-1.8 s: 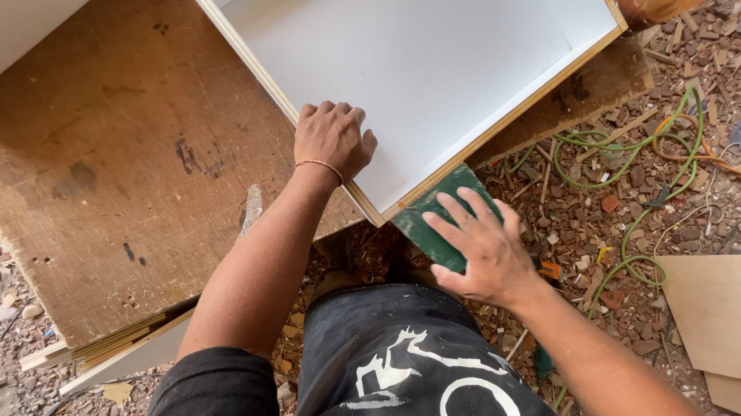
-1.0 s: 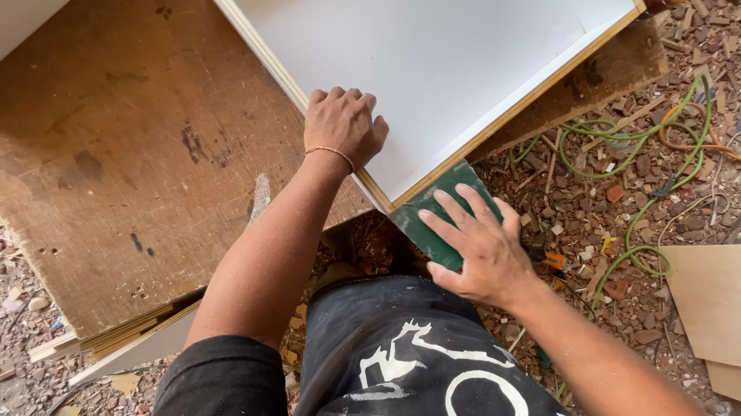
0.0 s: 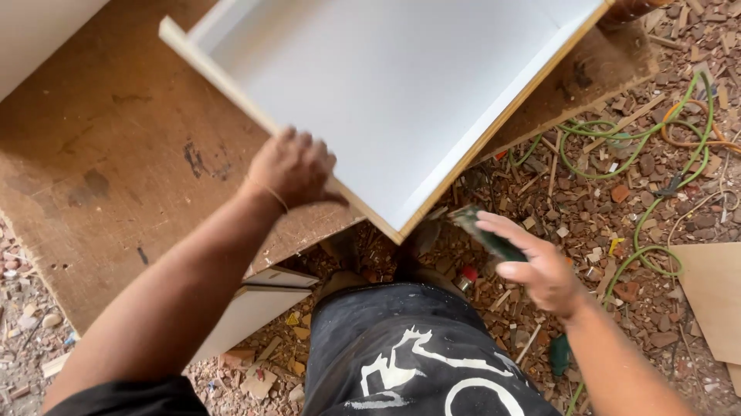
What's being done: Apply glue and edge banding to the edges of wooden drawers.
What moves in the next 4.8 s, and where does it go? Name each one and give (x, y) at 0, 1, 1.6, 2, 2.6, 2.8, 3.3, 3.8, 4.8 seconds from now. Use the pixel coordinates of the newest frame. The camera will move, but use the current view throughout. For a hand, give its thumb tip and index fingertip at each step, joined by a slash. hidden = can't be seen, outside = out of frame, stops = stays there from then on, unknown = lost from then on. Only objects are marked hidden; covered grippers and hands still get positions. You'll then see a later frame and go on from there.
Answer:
white wooden drawer: (388, 81) (378, 44) (384, 51) (385, 53) (377, 55) (377, 56) (381, 59) (384, 61) (386, 67)
green glue spreader: (489, 235) (661, 193) (595, 152) (602, 146) (568, 173) (578, 168) (554, 185) (543, 185) (511, 201)
left hand: (346, 209)/(307, 166) (471, 141)/(461, 78) (470, 145)/(456, 61) stops
right hand: (501, 270)/(480, 226) (735, 220)/(673, 172) (573, 198)/(580, 149) (588, 192)/(589, 145) (553, 220)/(553, 172) (560, 213)/(563, 164) (537, 229)/(541, 181) (521, 228)/(526, 182) (489, 249)/(496, 198)

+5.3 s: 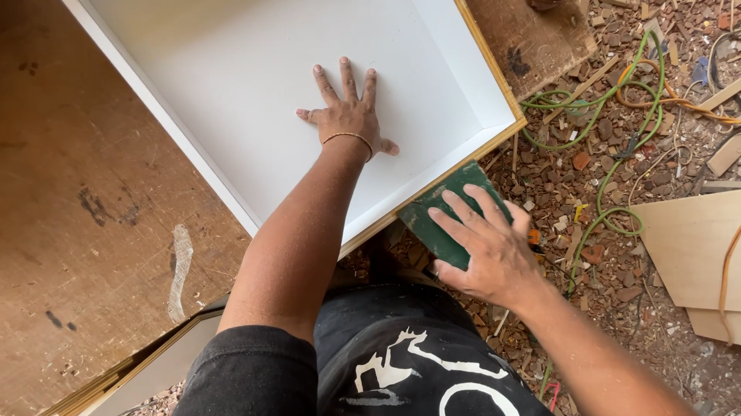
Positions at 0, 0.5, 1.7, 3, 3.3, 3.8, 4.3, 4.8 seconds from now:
white wooden drawer: (301, 87) (303, 91) (311, 110) (316, 116) (320, 118) (320, 123) (329, 127) (331, 128)
green glue spreader: (452, 213) (423, 226) (403, 245) (381, 272) (362, 279) (379, 287) (353, 294) (348, 291)
left hand: (399, 156)/(373, 69) (368, 174)/(375, 82) (338, 209)/(332, 108) (330, 205)/(325, 119) stops
right hand: (440, 266)/(438, 213) (407, 279)/(406, 226) (389, 301)/(385, 247) (365, 331)/(360, 280) (342, 336)/(339, 282) (359, 343)/(360, 292) (334, 353)/(334, 300) (330, 353)/(331, 297)

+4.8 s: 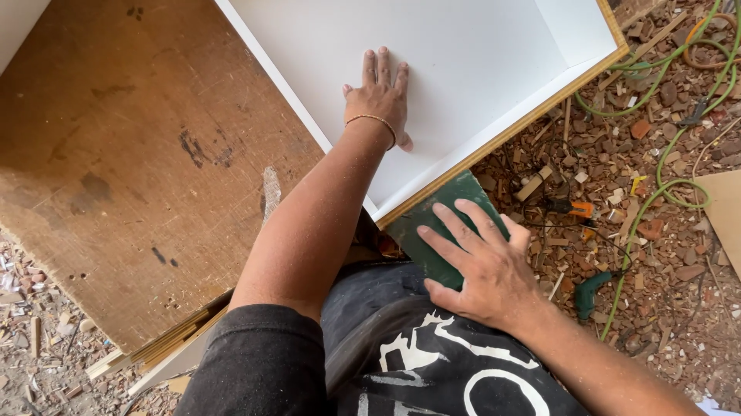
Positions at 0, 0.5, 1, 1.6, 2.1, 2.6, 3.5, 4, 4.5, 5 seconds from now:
white wooden drawer: (415, 69) (416, 72) (416, 73) (416, 69) (389, 30) outside (373, 104) (279, 107) (92, 88) (92, 88)
green glue spreader: (443, 225) (434, 230) (427, 229) (431, 230) (546, 220) outside outside outside outside outside
left hand: (408, 153)/(404, 62) (407, 152)/(406, 62) (408, 151)/(405, 60) (409, 150)/(406, 59) (413, 145)/(406, 55) outside (396, 210)/(389, 220) (351, 227)/(328, 230) (201, 246)/(169, 239) outside
right hand: (428, 285)/(425, 232) (416, 289)/(416, 238) (410, 290)/(412, 240) (412, 293)/(414, 247) (566, 223)/(538, 199) outside outside outside outside outside

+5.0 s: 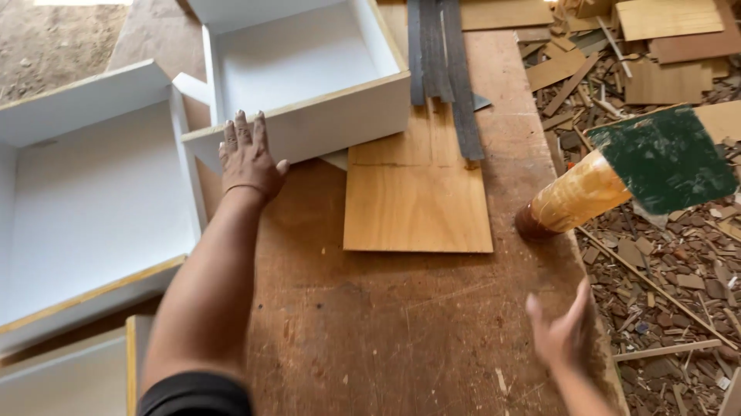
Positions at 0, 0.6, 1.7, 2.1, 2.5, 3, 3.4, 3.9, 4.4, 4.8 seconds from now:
left hand: (286, 163)/(258, 114) (348, 123)/(349, 83) outside outside unknown
right hand: (528, 297)/(587, 274) (519, 357)/(548, 327) outside outside outside outside outside outside outside outside

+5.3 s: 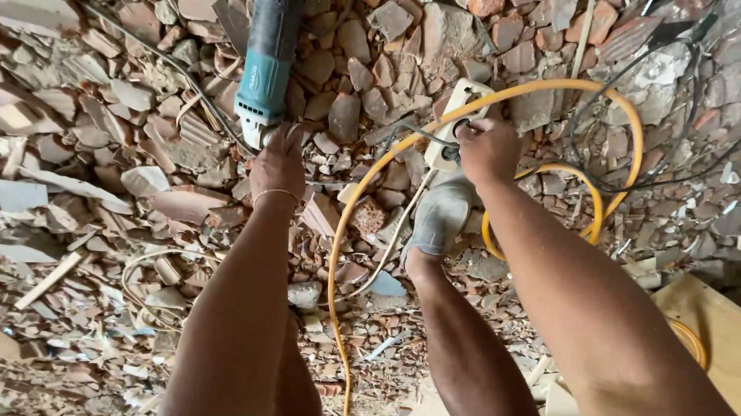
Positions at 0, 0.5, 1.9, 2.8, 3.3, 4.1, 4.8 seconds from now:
teal and black angle grinder: (266, 69) (266, 81) (303, 129) (304, 133) (303, 131) (262, 289) outside
white power strip: (456, 125) (456, 131) (438, 172) (420, 171) (414, 169) (422, 178) (422, 178)
left hand: (299, 134)/(292, 127) (297, 142)/(292, 133) (350, 174)/(351, 184) (349, 176)/(344, 190) (345, 178)/(337, 183) (277, 346)/(274, 312) outside
right hand: (462, 131)/(470, 127) (461, 142)/(480, 123) (440, 184)/(472, 159) (422, 185)/(446, 144) (424, 186)/(437, 142) (452, 342)/(474, 291) outside

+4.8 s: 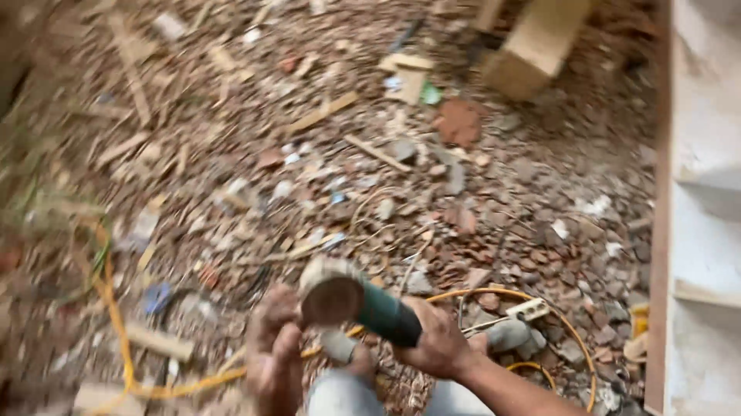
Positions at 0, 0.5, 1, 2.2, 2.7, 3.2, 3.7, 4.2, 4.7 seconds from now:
teal and black angle grinder: (373, 307) (15, 404) outside outside outside outside outside outside outside
left hand: (307, 335)/(298, 301) outside/(34, 373) outside outside outside outside outside outside outside
right hand: (394, 347)/(394, 308) (246, 330)/(222, 311) (122, 150)/(131, 166) outside unknown

